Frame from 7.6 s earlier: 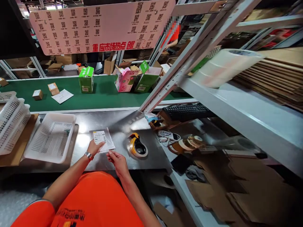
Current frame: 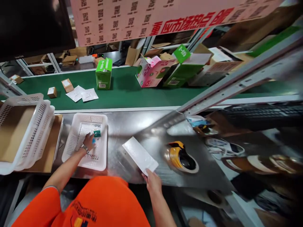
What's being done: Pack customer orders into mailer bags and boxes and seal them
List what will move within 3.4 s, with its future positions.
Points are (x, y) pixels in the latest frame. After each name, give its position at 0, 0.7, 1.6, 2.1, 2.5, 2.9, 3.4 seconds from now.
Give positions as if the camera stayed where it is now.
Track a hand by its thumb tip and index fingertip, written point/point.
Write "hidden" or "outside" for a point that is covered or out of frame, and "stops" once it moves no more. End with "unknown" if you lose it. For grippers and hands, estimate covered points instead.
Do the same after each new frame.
white bubble mailer: (140, 156) (135, 156) (128, 149) (127, 148) (125, 148) (125, 149) (126, 152)
small teal and blue packet: (96, 136) (95, 139) (139, 168) (148, 172) (145, 168) (147, 167) (147, 172)
left hand: (94, 144)/(94, 135) (93, 139)/(95, 140) (133, 167)/(133, 157) (135, 163)/(134, 157) (134, 158)/(135, 158) (133, 161)/(134, 158) (136, 166)/(138, 163)
right hand: (145, 166)/(147, 167) (149, 172)/(154, 170) (138, 161)/(137, 163) (147, 168)/(146, 168) (144, 163)/(149, 169) (146, 163)/(151, 170) (144, 166)/(145, 170)

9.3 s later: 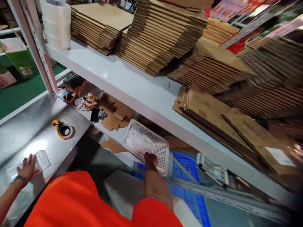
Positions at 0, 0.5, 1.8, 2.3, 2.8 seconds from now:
white bubble mailer: (32, 166) (37, 163) (37, 167) (34, 168) (38, 162)
left hand: (38, 169)/(38, 157) (40, 170)/(40, 155) (45, 168)/(44, 154) (23, 168)/(21, 156) outside

